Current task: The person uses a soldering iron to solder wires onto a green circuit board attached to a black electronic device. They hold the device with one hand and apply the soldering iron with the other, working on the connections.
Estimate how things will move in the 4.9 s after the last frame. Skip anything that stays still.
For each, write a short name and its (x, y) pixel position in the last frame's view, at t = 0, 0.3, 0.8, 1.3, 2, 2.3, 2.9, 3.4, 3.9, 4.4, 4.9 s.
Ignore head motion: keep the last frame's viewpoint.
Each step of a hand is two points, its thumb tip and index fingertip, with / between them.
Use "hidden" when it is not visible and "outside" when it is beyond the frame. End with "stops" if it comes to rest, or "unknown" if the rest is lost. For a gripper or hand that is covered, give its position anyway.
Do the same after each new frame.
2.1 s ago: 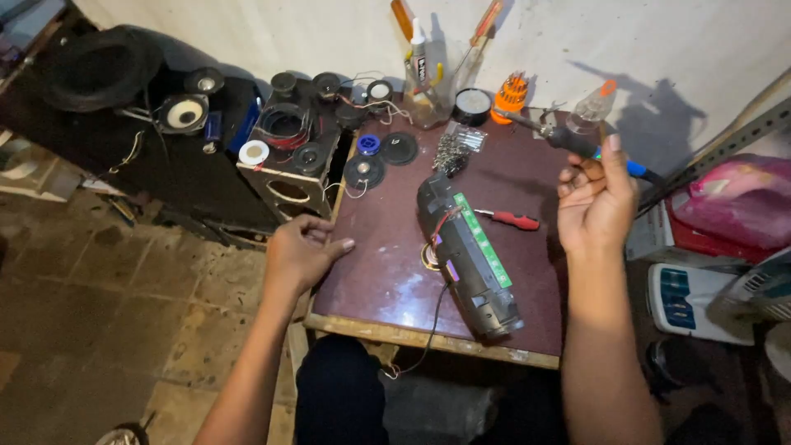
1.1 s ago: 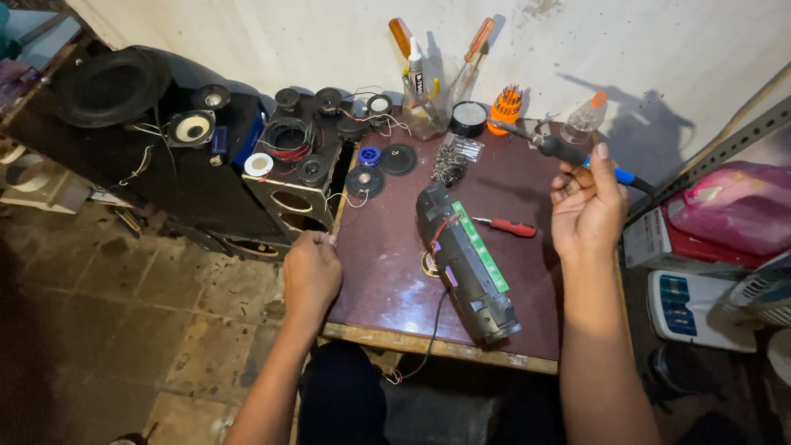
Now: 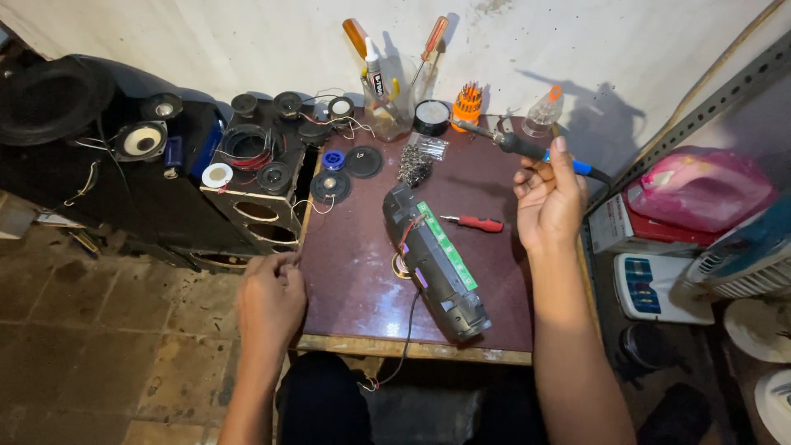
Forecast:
blue and black soldering iron: (525, 148) (525, 156) (521, 150) (518, 149) (511, 155) stops
left hand: (295, 273)/(299, 264) (281, 275)/(285, 271) (392, 156)/(397, 152) stops
right hand: (560, 140)/(549, 162) (559, 143)/(549, 162) (553, 144)/(541, 145) (543, 145)/(540, 145) (540, 150)/(534, 153) (539, 149)/(533, 151) (537, 149)/(532, 152) (542, 147)/(536, 152) stops

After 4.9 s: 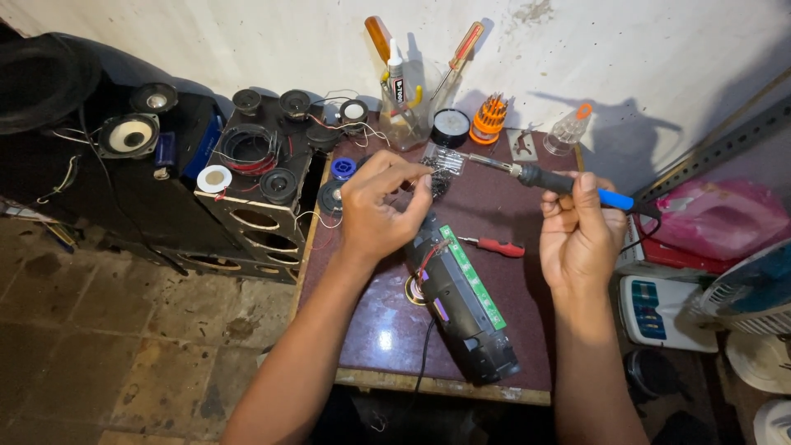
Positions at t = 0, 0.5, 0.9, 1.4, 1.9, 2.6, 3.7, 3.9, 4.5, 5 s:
blue and black soldering iron: (551, 180) (555, 178) (570, 177) (572, 178) (561, 197) (544, 211) stops
thin piece of solder wire: (440, 167) (434, 162) (429, 155) (429, 241) stops
left hand: (427, 174)/(434, 172) (420, 170)/(427, 168) (413, 163)/(422, 157) (417, 242)/(419, 239) (425, 244)/(423, 246) (419, 239)/(420, 240) stops
right hand: (586, 173)/(577, 179) (592, 174)/(580, 178) (614, 174)/(591, 173) (617, 171)/(590, 172) (606, 167)/(583, 181) (574, 180)/(566, 193) (564, 178)/(558, 192) stops

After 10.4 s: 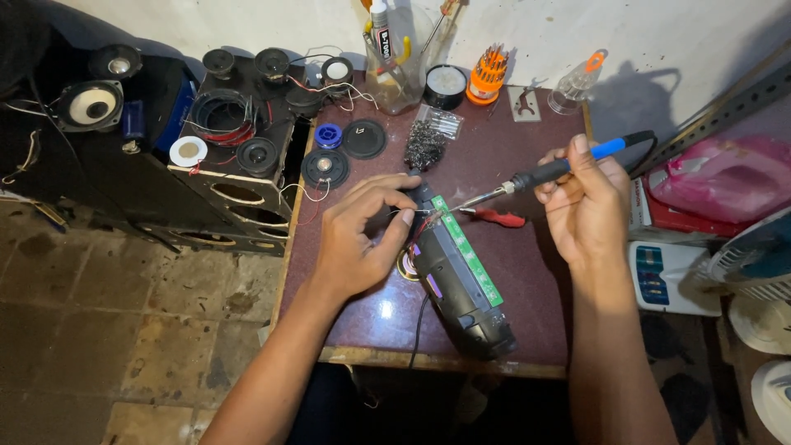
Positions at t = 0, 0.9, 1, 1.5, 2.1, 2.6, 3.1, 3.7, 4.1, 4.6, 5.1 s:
blue and black soldering iron: (545, 173) (556, 170) (556, 168) (578, 156) (581, 144) (568, 145) (508, 182) (499, 190) (509, 208) stops
black device with green circuit board: (452, 268) (452, 268) (452, 268) (452, 268) (452, 268) (452, 268) (455, 269) (472, 250) stops
thin piece of solder wire: (425, 211) (422, 210) (416, 201) (357, 200) hidden hidden hidden hidden hidden hidden hidden
left hand: (409, 209)/(411, 212) (408, 206)/(413, 212) (399, 200)/(401, 202) (348, 221)/(345, 214) (368, 229)/(364, 214) (418, 200)/(398, 162) (451, 257)/(406, 160) (459, 269)/(421, 168) (471, 291)/(438, 172) (473, 279)/(438, 168) (463, 265)/(434, 166)
right hand: (578, 136)/(564, 152) (599, 133)/(579, 153) (604, 133)/(579, 150) (630, 133)/(600, 149) (630, 139)/(601, 141) (609, 154)/(596, 143) (498, 229)/(505, 204) (485, 245)/(496, 213) (492, 275)/(510, 245) (488, 282)/(514, 250) (483, 282)/(510, 250)

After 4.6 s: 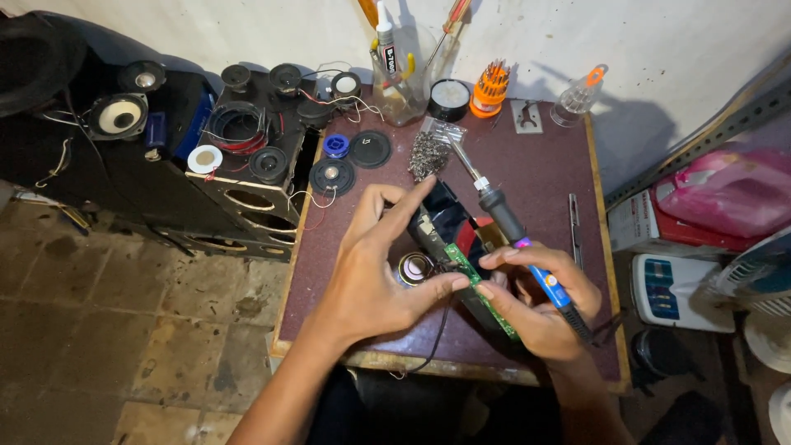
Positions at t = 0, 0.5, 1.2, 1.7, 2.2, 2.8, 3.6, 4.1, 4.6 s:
blue and black soldering iron: (503, 216) (500, 215) (497, 214) (496, 213) (497, 210) (504, 194) (493, 196) stops
black device with green circuit board: (467, 260) (466, 259) (465, 259) (463, 261) (464, 259) (463, 274) (454, 270) (448, 270) (446, 271)
left hand: (465, 281)/(432, 176) (456, 268)/(429, 174) (450, 271)/(429, 176) (445, 264)/(426, 176) (448, 264)/(425, 176) (438, 246)/(412, 175) (427, 240)/(410, 180) (429, 229)/(412, 174) (427, 226)/(409, 172)
right hand: (483, 286)/(507, 255) (477, 286)/(503, 255) (477, 286)/(500, 253) (474, 286)/(499, 255) (474, 281)/(499, 252) (481, 248)/(504, 223) (473, 241)/(490, 217) (479, 237)/(497, 216) (478, 235)/(496, 214)

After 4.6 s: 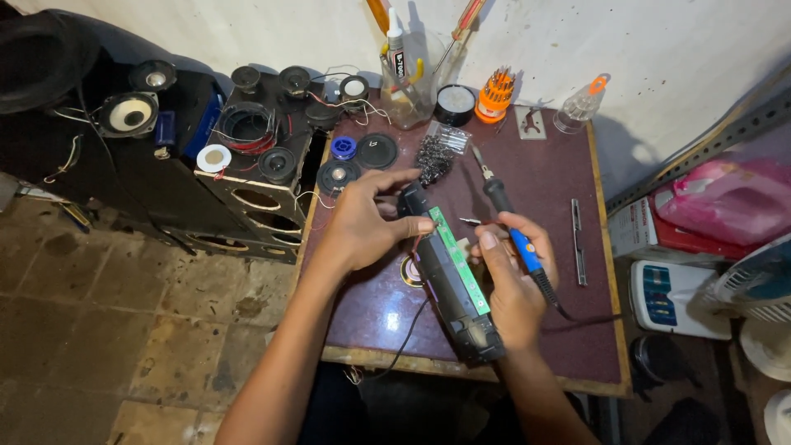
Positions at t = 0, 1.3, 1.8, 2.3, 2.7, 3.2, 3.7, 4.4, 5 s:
blue and black soldering iron: (501, 200) (563, 198) (561, 201) (559, 201) (564, 202) (566, 182) (546, 172) (538, 186) (543, 183)
thin piece of solder wire: hidden (368, 243) (334, 262) (315, 247) (352, 232) (414, 207) (412, 213) (422, 226) (422, 220)
left hand: (435, 227)/(417, 174) (360, 258)/(360, 248) (325, 271)/(304, 254) (297, 262)/(303, 252) (298, 261)/(306, 247) (394, 214)/(402, 208) (394, 215)/(396, 221) (409, 229)/(411, 234) (405, 220)/(413, 223)
right hand: (485, 236)/(503, 216) (586, 234)/(593, 203) (582, 238)/(587, 208) (576, 238)/(583, 210) (593, 233)/(594, 202) (637, 169)/(592, 169) (600, 144)/(569, 158) (594, 155)/(566, 172) (599, 155)/(569, 169)

